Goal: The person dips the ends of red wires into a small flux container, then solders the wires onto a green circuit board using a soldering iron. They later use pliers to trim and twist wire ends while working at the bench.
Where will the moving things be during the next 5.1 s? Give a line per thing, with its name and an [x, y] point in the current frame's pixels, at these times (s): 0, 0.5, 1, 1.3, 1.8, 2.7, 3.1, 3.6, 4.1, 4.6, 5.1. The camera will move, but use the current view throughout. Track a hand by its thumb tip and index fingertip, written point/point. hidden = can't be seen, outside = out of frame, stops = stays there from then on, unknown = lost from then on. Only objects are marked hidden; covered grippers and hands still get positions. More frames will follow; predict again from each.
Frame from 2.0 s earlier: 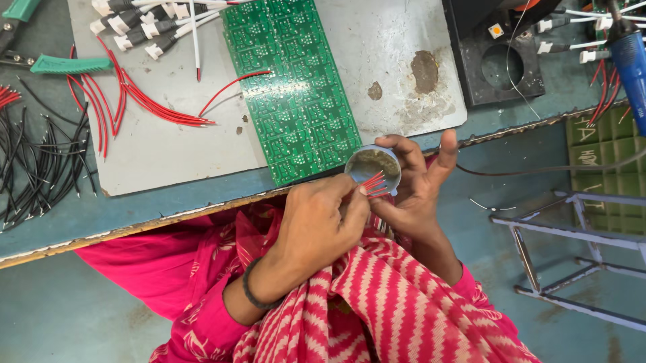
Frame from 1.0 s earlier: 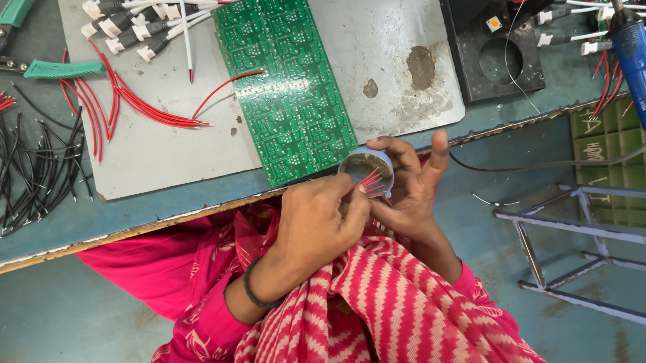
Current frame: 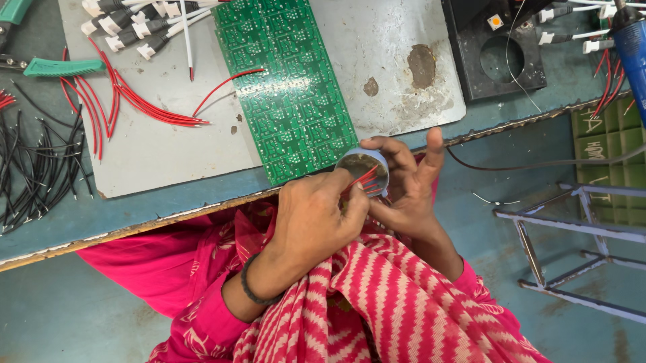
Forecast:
bunch of short red wires: [363, 182] [353, 179] [345, 179] [343, 178] [337, 177] [335, 177] [331, 175] [334, 177] [336, 180] [332, 177] [329, 184]
left hand: [360, 188]/[348, 192] [350, 185]/[344, 185] [343, 183]/[335, 188] [341, 182]/[333, 186] [334, 181]/[326, 186] [336, 181]/[325, 187] [333, 179]/[326, 185] [331, 182]/[323, 190] [334, 183]/[324, 190] [326, 181]/[318, 191] [312, 197]/[323, 176]
right hand: [357, 196]/[437, 131] [361, 193]/[444, 126] [361, 195]/[444, 128] [356, 197]/[436, 132] [363, 196]/[446, 126] [361, 197]/[444, 130] [362, 196]/[444, 129] [362, 202]/[444, 134] [364, 198]/[452, 129] [365, 197]/[456, 130] [366, 201]/[457, 128]

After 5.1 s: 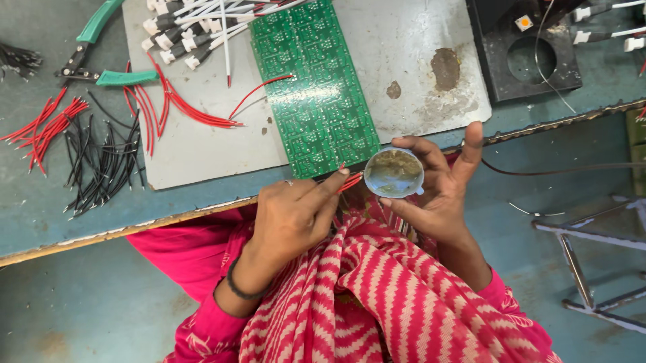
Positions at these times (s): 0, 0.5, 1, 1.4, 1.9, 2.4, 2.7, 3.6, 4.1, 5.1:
small blue flux container: [394, 173] [393, 175] [396, 165] [381, 176] [394, 174] [389, 174] [387, 176] [384, 171] [372, 180] [370, 185]
bunch of short red wires: [349, 182] [347, 186] [326, 190] [329, 192] [329, 189] [327, 191] [327, 190] [319, 187] [324, 191] [335, 185]
left hand: [333, 194]/[344, 173] [323, 201]/[344, 173] [321, 197]/[327, 181] [324, 197]/[319, 206] [324, 193]/[318, 201] [325, 197]/[317, 205] [326, 196]/[321, 207] [323, 192]/[317, 204] [330, 192]/[318, 201] [339, 185]/[327, 194]
right hand: [386, 200]/[478, 129] [384, 201]/[474, 124] [388, 192]/[473, 119] [377, 200]/[453, 125] [387, 199]/[467, 121] [383, 201]/[461, 128] [382, 202]/[460, 129] [377, 199]/[458, 129] [367, 201]/[448, 149] [362, 206]/[443, 162]

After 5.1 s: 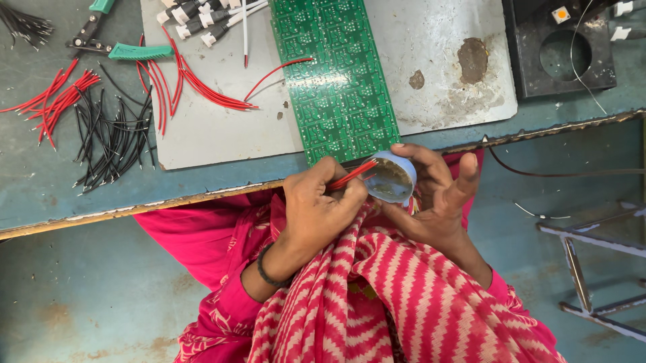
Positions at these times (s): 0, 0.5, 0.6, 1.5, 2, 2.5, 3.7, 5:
small blue flux container: [389, 177] [393, 172] [393, 171] [391, 175] [393, 172] [391, 174] [383, 171] [466, 60]
bunch of short red wires: [351, 175] [350, 175] [350, 174] [358, 171] [352, 170] [354, 168] [325, 165] hidden
left hand: [356, 175]/[343, 185] [353, 177]/[341, 184] [353, 177]/[344, 183] [362, 173]/[350, 180] [356, 173]/[347, 175] [359, 169]/[347, 169] [336, 173]/[328, 173] outside/[239, 8]
right hand: [377, 198]/[471, 158] [383, 193]/[480, 147] [384, 192]/[481, 143] [380, 197]/[476, 146] [383, 193]/[479, 143] [381, 196]/[475, 144] [377, 195]/[467, 128] [451, 96]/[527, 49]

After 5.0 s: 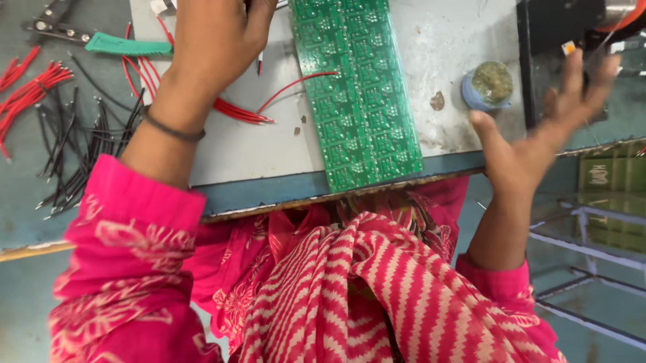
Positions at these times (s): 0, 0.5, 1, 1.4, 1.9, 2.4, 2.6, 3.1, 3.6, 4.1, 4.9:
bunch of short red wires: hidden outside [291, 29] [288, 20] [289, 22] [287, 22] [281, 21] [280, 21] [285, 20] stops
green circuit board panel: [355, 84] [358, 88] [380, 110] stops
blue soldering iron: hidden hidden hidden hidden hidden hidden outside [629, 157] [631, 126] [597, 50] [616, 54]
left hand: outside/[255, 6] outside [294, 40]/[289, 33] [293, 32]/[287, 20] [293, 34]/[287, 23] [290, 35]/[285, 22] [286, 33]/[280, 23] [291, 29]/[281, 24] [293, 31]/[287, 18] stops
right hand: [471, 121]/[556, 87] [331, 204]/[317, 149] [389, 206]/[387, 151] [601, 141]/[599, 128] outside outside outside outside/[644, 151] outside/[639, 105] [592, 28]/[583, 25] [615, 29]/[594, 35]

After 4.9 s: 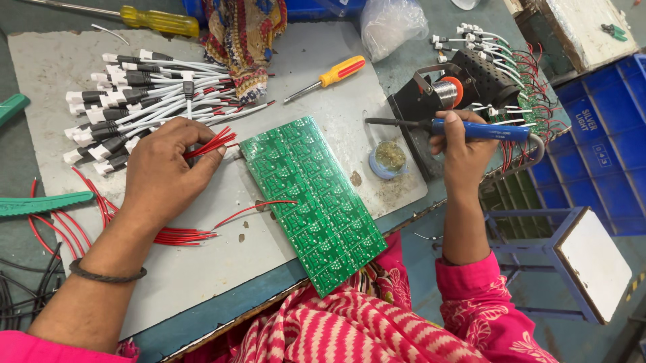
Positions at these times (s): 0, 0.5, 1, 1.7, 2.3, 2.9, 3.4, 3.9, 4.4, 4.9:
blue soldering iron: [459, 128] [468, 129] [435, 120] [369, 112] [357, 115] [360, 121] [361, 120] [364, 121] [357, 123] [364, 122]
right hand: [452, 114]/[442, 117] [474, 115]/[457, 121] [445, 107]/[421, 110] [350, 100]/[344, 104] [333, 105]/[331, 108] [335, 113]/[333, 112] [336, 111]/[334, 111] [340, 112]/[337, 111] [332, 117]/[329, 115] [339, 115]/[336, 113]

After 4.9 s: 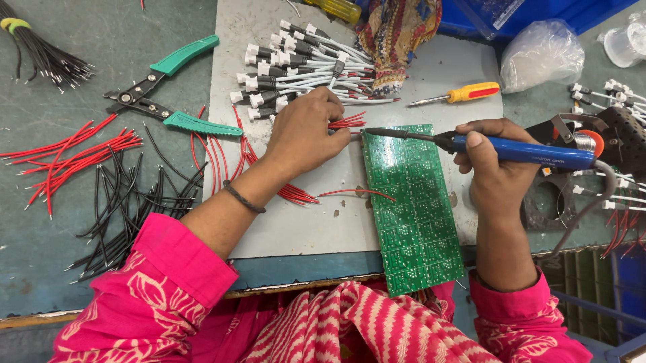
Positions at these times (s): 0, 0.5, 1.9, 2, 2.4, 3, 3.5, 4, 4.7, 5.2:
bunch of short red wires: [346, 122] [346, 122] [346, 121] [344, 120] [350, 108] [350, 146] [349, 144] [351, 144] stops
blue soldering iron: [497, 148] [489, 148] [534, 155] [535, 159] [539, 188] [518, 181] [508, 183] [502, 182] [492, 178] [508, 178]
left hand: [346, 131]/[338, 122] [344, 131]/[338, 124] [349, 131]/[342, 123] [350, 130]/[343, 122] [347, 119]/[346, 112] [353, 153]/[347, 145] [352, 152]/[340, 142] [354, 151]/[345, 144] stops
right hand: [474, 133]/[468, 130] [464, 134]/[460, 130] [522, 136]/[506, 139] [522, 142]/[508, 143] [536, 172]/[520, 172] [507, 165]/[496, 165] [493, 166]/[486, 165] [485, 166]/[478, 164] [474, 162]/[467, 158] [485, 161]/[476, 163]

